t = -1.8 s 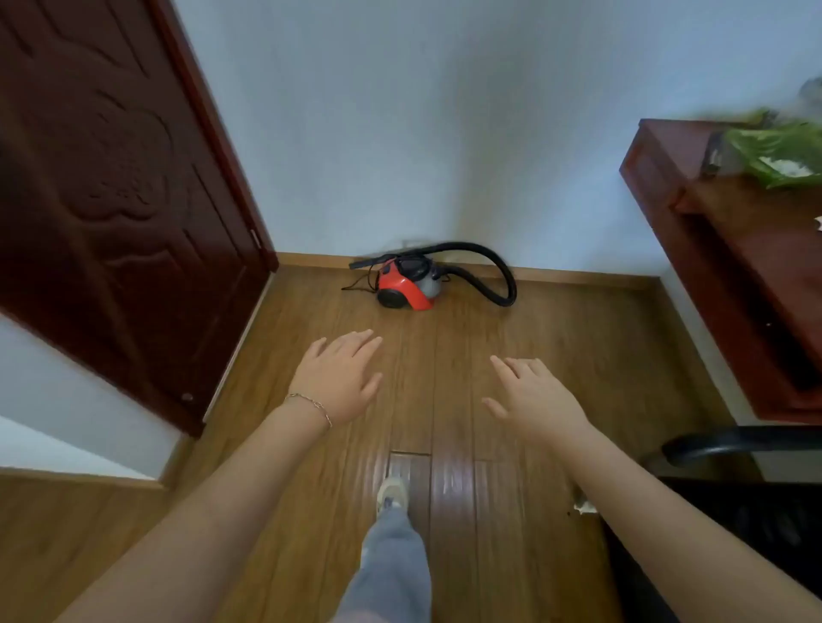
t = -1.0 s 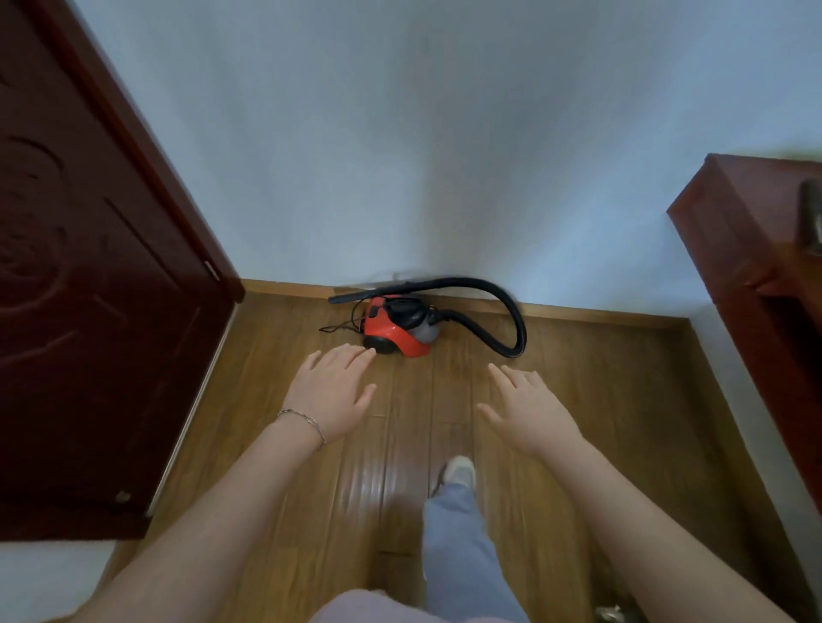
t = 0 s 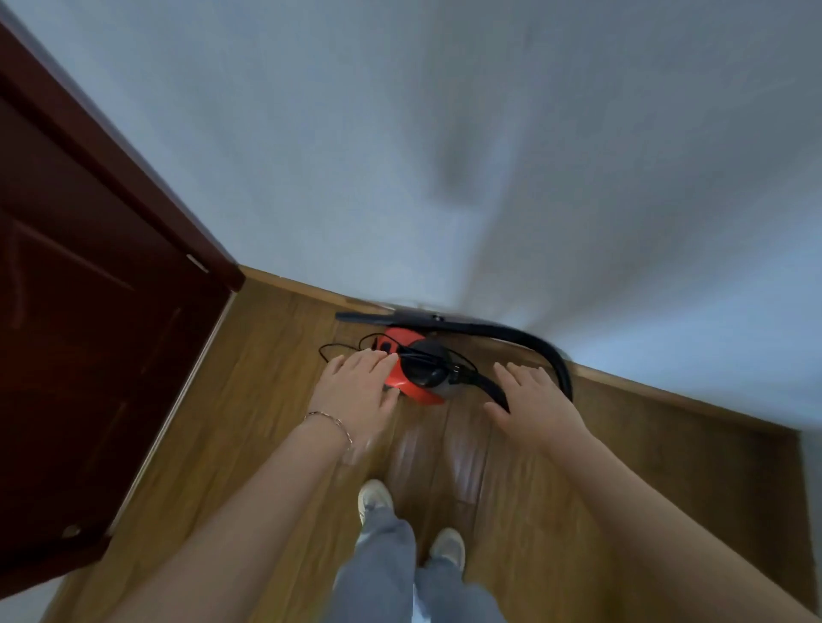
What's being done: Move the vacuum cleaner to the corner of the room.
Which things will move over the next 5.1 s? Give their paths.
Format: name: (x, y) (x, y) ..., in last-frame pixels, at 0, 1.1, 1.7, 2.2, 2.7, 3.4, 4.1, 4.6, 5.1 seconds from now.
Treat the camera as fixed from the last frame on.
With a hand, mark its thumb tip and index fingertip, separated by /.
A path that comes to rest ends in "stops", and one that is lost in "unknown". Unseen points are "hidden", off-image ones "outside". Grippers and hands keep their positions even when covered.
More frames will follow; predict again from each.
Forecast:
red and black vacuum cleaner: (416, 365) (410, 360) (409, 365) (386, 362) (255, 415) outside outside hidden hidden
black vacuum wand with hose: (401, 321) (399, 322) (393, 321) (361, 308) (208, 336) outside hidden hidden hidden
black power plug with cord: hidden (452, 367) (450, 383) (433, 388) (311, 473) outside hidden hidden hidden
left hand: (397, 379)/(400, 344) (417, 349)/(423, 349) (413, 352)/(422, 355) (385, 347)/(396, 349) (223, 406)/(245, 410) outside unknown
right hand: (484, 396)/(496, 355) (440, 331)/(438, 316) (438, 333)/(442, 323) (421, 333)/(427, 325) (314, 352)/(323, 340) outside unknown

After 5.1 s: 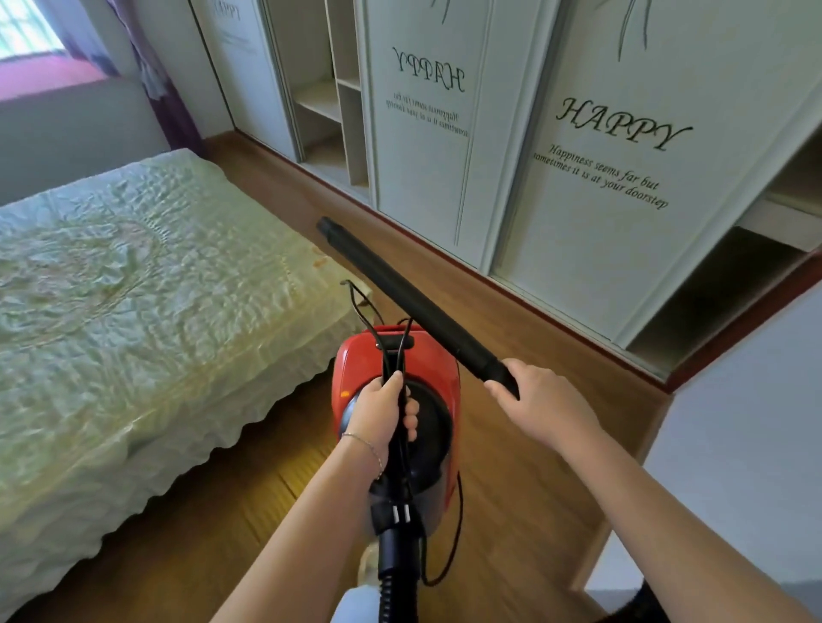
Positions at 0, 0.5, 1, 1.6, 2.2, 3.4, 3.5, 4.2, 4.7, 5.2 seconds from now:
red and black vacuum cleaner: (397, 411) (413, 236) (426, 173) (403, 106) (329, 79) (221, 40) (208, 35) (165, 25) (121, 23) (55, 23)
black vacuum wand with hose: (417, 306) (429, 174) (427, 121) (389, 66) (316, 47) (207, 26) (195, 21) (145, 8) (92, 5) (17, 7)
black power plug with cord: (399, 506) (411, 286) (424, 204) (416, 131) (346, 98) (238, 52) (225, 48) (180, 35) (143, 32) (81, 30)
left hand: (402, 374)/(412, 391) (422, 216)/(425, 225) (432, 159)/(435, 164) (400, 95)/(407, 98) (326, 70)/(332, 71) (216, 34)/(221, 34) (204, 29)/(209, 29) (159, 21)/(164, 21) (110, 18)/(116, 17) (41, 18)/(48, 17)
right hand: (484, 378)/(492, 366) (470, 217)/(479, 223) (461, 152)/(465, 156) (424, 91)/(427, 96) (349, 61)/(350, 66) (236, 37)/(238, 41) (224, 31)/(226, 35) (174, 18)/(176, 22) (124, 12)/(123, 16) (52, 13)/(52, 18)

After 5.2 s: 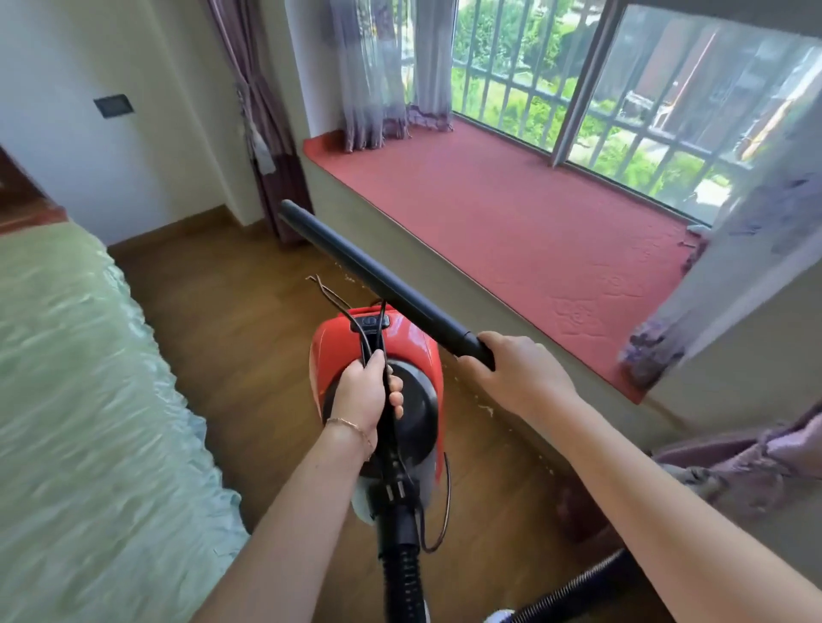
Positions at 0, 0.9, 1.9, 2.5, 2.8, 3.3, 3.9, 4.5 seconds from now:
red and black vacuum cleaner: (379, 396) (283, 210) (146, 130) (116, 95) (113, 106) (143, 156) (181, 214) (190, 224)
black vacuum wand with hose: (385, 283) (264, 150) (125, 85) (100, 58) (100, 73) (128, 126) (170, 190) (183, 204)
black power plug with cord: (394, 483) (311, 237) (161, 143) (126, 104) (119, 111) (149, 157) (188, 219) (196, 231)
left hand: (380, 350)/(392, 367) (270, 182)/(282, 185) (136, 110)/(142, 111) (106, 79)/(113, 79) (108, 92)/(113, 92) (139, 143)/(143, 143) (178, 203)/(182, 203) (186, 214)/(190, 215)
right hand: (460, 351)/(467, 343) (323, 180)/(329, 181) (176, 103)/(181, 105) (148, 73)/(153, 78) (141, 83)/(147, 87) (164, 134)/(170, 137) (204, 200)/(206, 200) (213, 215)/(215, 214)

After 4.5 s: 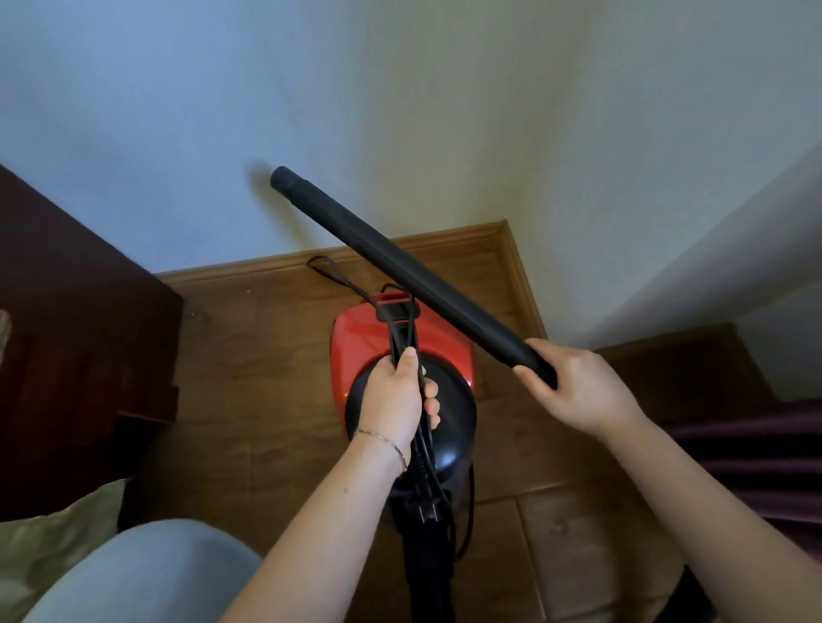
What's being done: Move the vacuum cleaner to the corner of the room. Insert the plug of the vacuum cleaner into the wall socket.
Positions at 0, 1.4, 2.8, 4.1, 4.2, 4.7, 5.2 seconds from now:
red and black vacuum cleaner: (405, 388) (385, 379) (383, 387) stops
black vacuum wand with hose: (411, 274) (409, 275) (432, 297) stops
black power plug with cord: (425, 504) (400, 470) (393, 466) (398, 467) (401, 469) (413, 416) (457, 363)
left hand: (410, 346)/(425, 368) (384, 332)/(398, 342) (337, 362)/(372, 325) (343, 351)/(389, 313) (346, 358)/(402, 324) (326, 331)/(328, 310) (253, 322)/(278, 322)
right hand: (512, 364)/(510, 346) (496, 350)/(501, 321) (401, 474)/(379, 452) (401, 467)/(385, 459) (400, 471)/(386, 465) (398, 440)/(400, 411) (456, 387)/(443, 356)

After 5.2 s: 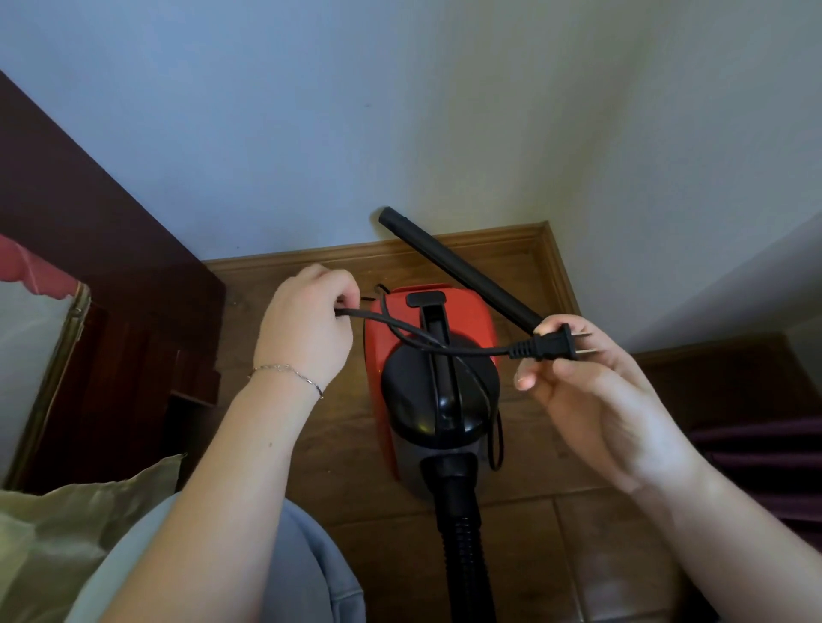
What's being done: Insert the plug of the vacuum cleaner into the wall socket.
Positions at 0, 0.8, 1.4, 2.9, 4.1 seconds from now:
red and black vacuum cleaner: (433, 379) (433, 379) (433, 379) (395, 392) (405, 388)
black power plug with cord: (552, 346) (551, 391) (506, 331) hidden (579, 88)
left hand: (325, 304)/(350, 305) (405, 401)/(416, 426) (374, 305)/(364, 309) (453, 265)/(475, 273) (471, 155)/(506, 158)
right hand: (557, 367)/(531, 340) (532, 401)/(507, 419) (479, 338)/(475, 317) (387, 357)/(387, 372) (566, 24)/outside

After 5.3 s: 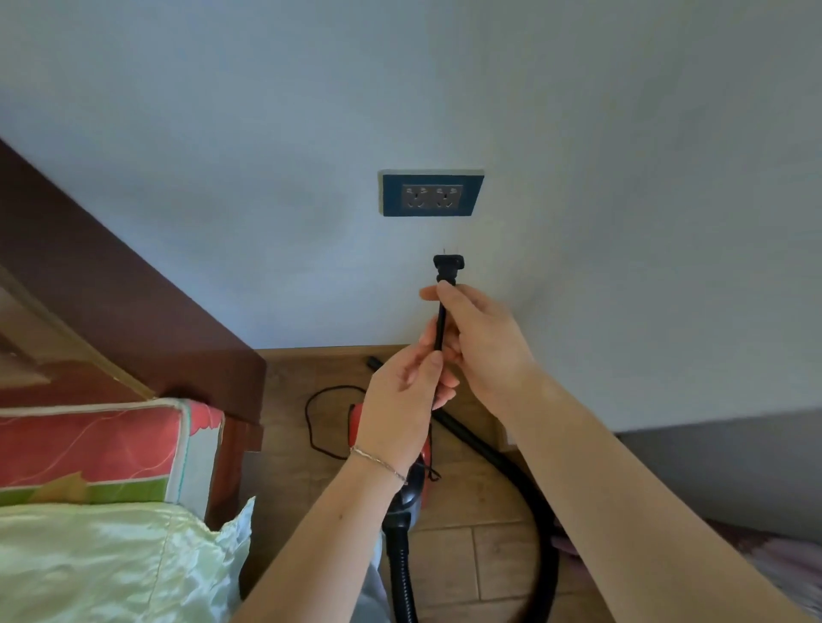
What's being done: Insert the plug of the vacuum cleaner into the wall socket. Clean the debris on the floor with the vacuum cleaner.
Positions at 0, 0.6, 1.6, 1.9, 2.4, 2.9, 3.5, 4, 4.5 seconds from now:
black power plug with cord: (448, 267) (417, 210) (413, 210) (414, 206) (412, 202) (412, 194) (412, 195) (416, 208) hidden
left hand: (438, 351)/(461, 346) (407, 360)/(418, 353) (416, 367)/(431, 380) (419, 365)/(434, 375) (415, 359)/(429, 371) (417, 345)/(429, 355) (396, 357)/(409, 349) (383, 437)/(387, 406) (417, 488)/(425, 476)
right hand: (440, 284)/(417, 295) (418, 222)/(401, 227) (414, 219)/(399, 223) (416, 216)/(400, 223) (410, 203)/(397, 214) (413, 191)/(400, 205) (410, 191)/(396, 207) (489, 415)/(477, 405) (470, 472)/(464, 463)

